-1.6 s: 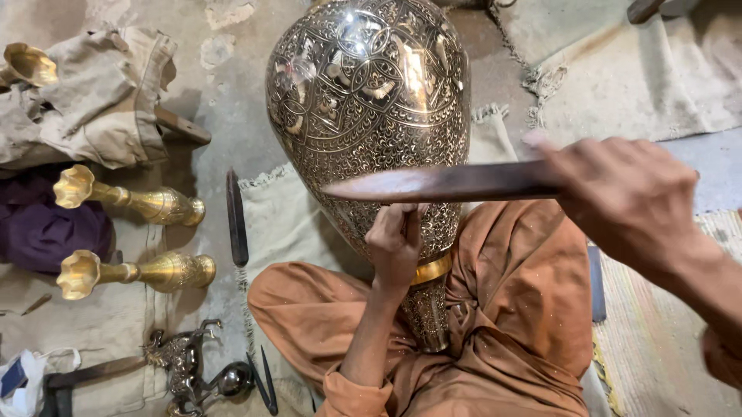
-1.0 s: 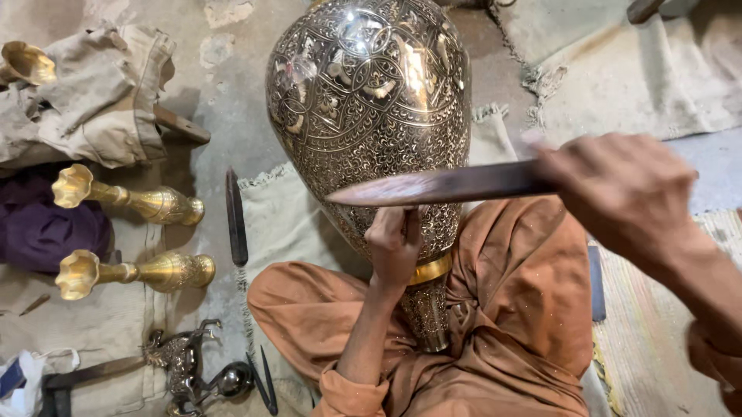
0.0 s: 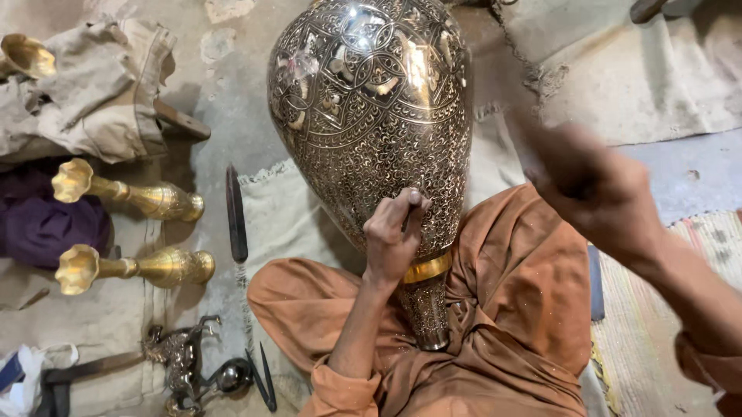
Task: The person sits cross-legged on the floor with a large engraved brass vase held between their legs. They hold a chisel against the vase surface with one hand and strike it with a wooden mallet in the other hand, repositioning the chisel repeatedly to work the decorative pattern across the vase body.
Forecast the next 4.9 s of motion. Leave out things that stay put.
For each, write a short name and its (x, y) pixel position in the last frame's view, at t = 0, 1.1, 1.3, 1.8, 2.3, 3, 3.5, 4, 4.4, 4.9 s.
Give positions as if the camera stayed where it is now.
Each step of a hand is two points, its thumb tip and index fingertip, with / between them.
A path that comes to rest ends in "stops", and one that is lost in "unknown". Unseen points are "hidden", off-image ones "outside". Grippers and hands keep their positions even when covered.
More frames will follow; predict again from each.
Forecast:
flat wooden mallet stick: (545, 145) (473, 174) (478, 172) (479, 188) (505, 157) (509, 135) (485, 164) (483, 170) (482, 162) (592, 80)
small metal chisel: (410, 208) (414, 207) (414, 201) (419, 208) (405, 194) (413, 200) (409, 197) (411, 197) stops
right hand: (545, 171)/(545, 139) (544, 168)/(544, 149) (536, 181)/(532, 143) (555, 191)/(542, 158) (564, 187)/(551, 152) (557, 161)/(554, 123) (565, 158)/(569, 124) (554, 166)/(551, 145) (567, 152)/(561, 127) (551, 157)/(575, 107)

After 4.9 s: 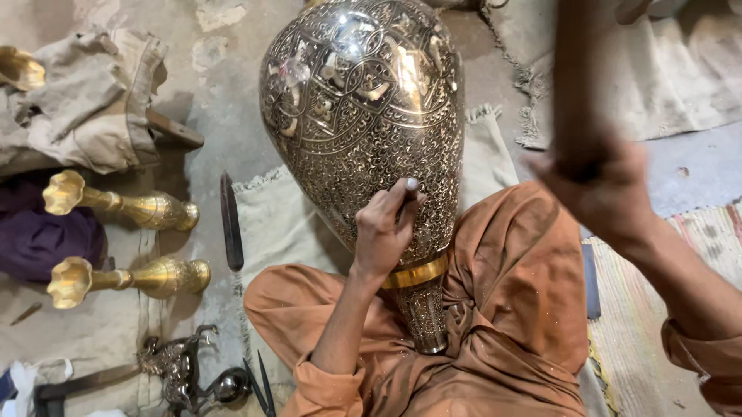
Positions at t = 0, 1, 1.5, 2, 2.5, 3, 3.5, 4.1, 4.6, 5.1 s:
flat wooden mallet stick: (582, 81) (469, 168) (619, 104) (478, 161) (529, 158) (590, 101) (604, 118) (627, 146) (540, 181) (511, 244)
small metal chisel: (408, 195) (413, 194) (417, 188) (420, 187) (426, 183) (434, 183) (440, 182) (443, 183) (393, 189) (388, 294)
left hand: (421, 199)/(414, 183) (424, 197)/(424, 189) (421, 200)/(419, 176) (422, 195)/(421, 180) (420, 199)/(432, 168) (424, 198)/(440, 168) (427, 197)/(441, 171) (432, 199)/(453, 170) (406, 198)/(409, 175) (399, 286)/(378, 280)
right hand: (544, 157)/(565, 108) (546, 166)/(542, 144) (548, 148)/(580, 125) (540, 174)/(552, 142) (528, 181)/(541, 139) (532, 193)/(562, 151) (530, 191)/(560, 147) (532, 192)/(563, 162) (532, 219)/(559, 189) (476, 283)/(478, 255)

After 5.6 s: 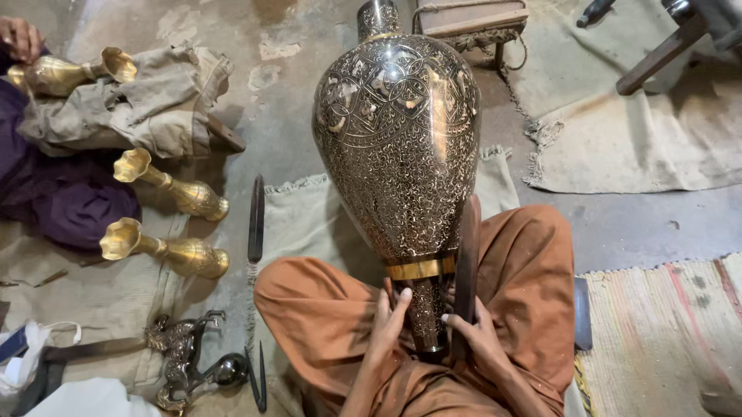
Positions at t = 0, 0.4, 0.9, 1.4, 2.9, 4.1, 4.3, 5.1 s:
flat wooden mallet stick: (466, 276) (475, 252) (479, 262) (468, 283) (611, 217) (471, 226) (511, 206) (464, 216)
small metal chisel: (388, 290) (406, 281) (397, 290) (385, 311) (405, 234) (411, 243) stops
left hand: (411, 278)/(398, 266) (435, 279)/(414, 279) (427, 290)/(408, 290) (414, 308)/(396, 303) (426, 233)/(418, 227) (424, 237)/(420, 234) stops
right hand: (432, 304)/(441, 272) (447, 285)/(452, 254) (450, 293)/(455, 267) (437, 302)/(443, 276) (567, 285)/(573, 250) (545, 233)/(529, 192) (540, 226)/(537, 183) (544, 221)/(518, 188)

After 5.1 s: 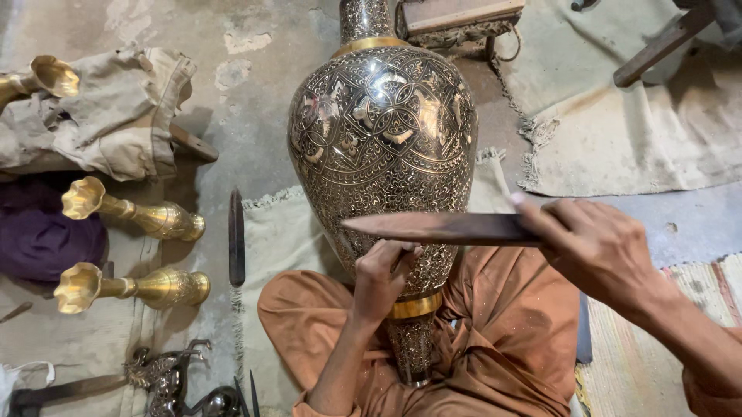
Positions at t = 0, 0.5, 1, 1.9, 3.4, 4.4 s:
flat wooden mallet stick: (458, 228) (486, 195) (495, 176) (456, 231) (458, 225) (492, 203)
right hand: (542, 232)/(516, 201) (549, 225)/(548, 177) (538, 218)/(572, 165) (528, 235)/(526, 196) (521, 233)/(515, 192) (528, 220)/(542, 198)

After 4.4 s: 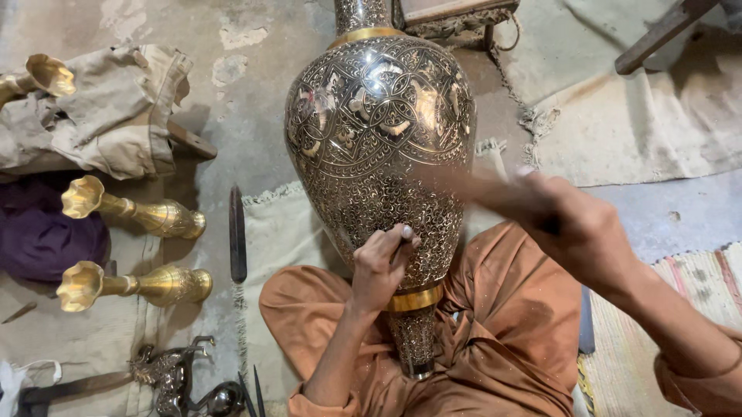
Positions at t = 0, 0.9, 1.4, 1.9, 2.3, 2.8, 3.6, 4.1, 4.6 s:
flat wooden mallet stick: (493, 195) (522, 227) (595, 229) (515, 226) (532, 219) (489, 230) (523, 232) (491, 250) (531, 248)
small metal chisel: (403, 242) (353, 244) (394, 237) (425, 232) (427, 232) (429, 234) (433, 235) (426, 235) (439, 237)
left hand: (414, 243)/(411, 232) (374, 236)/(367, 233) (413, 245)/(405, 224) (418, 243)/(429, 221) (420, 243)/(432, 223) (422, 244)/(435, 226) (417, 245)/(437, 225) (414, 243)/(447, 230) (420, 246)/(449, 232)
right hand: (529, 211)/(542, 188) (542, 268)/(554, 236) (557, 296)/(579, 267) (561, 264)/(580, 225) (548, 243)/(566, 239) (520, 255)/(527, 223) (527, 270)/(550, 232) (525, 276)/(556, 243) (528, 273)/(551, 249)

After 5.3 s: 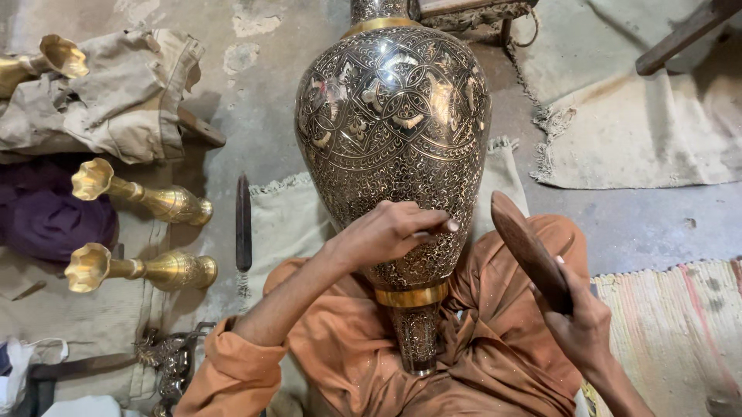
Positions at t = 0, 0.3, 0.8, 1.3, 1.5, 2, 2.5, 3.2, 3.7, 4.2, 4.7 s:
flat wooden mallet stick: (533, 254) (519, 242) (556, 222) (486, 225) (613, 217) (491, 227) (663, 208) (652, 229) (544, 219) (507, 234) (644, 242)
small metal chisel: (444, 226) (439, 223) (440, 219) (431, 222) (443, 216) (428, 226) (444, 218) (446, 221) (448, 224) stops
left hand: (430, 238)/(448, 218) (426, 236)/(445, 216) (426, 234)/(446, 212) (426, 231)/(447, 215) (428, 233)/(445, 211) (430, 237)/(448, 217) (429, 235)/(449, 213) (430, 234)/(456, 214) (429, 235)/(457, 220) (430, 232)/(461, 219) (434, 234)/(466, 220)
right hand: (535, 291)/(562, 259) (554, 281)/(568, 245) (551, 247)/(592, 224) (543, 250)/(561, 220) (556, 242)/(602, 216) (537, 251)/(556, 221) (555, 238)/(582, 239) (552, 245)/(590, 216) (543, 250)/(574, 225) (527, 250)/(562, 223) (533, 247)/(562, 239)

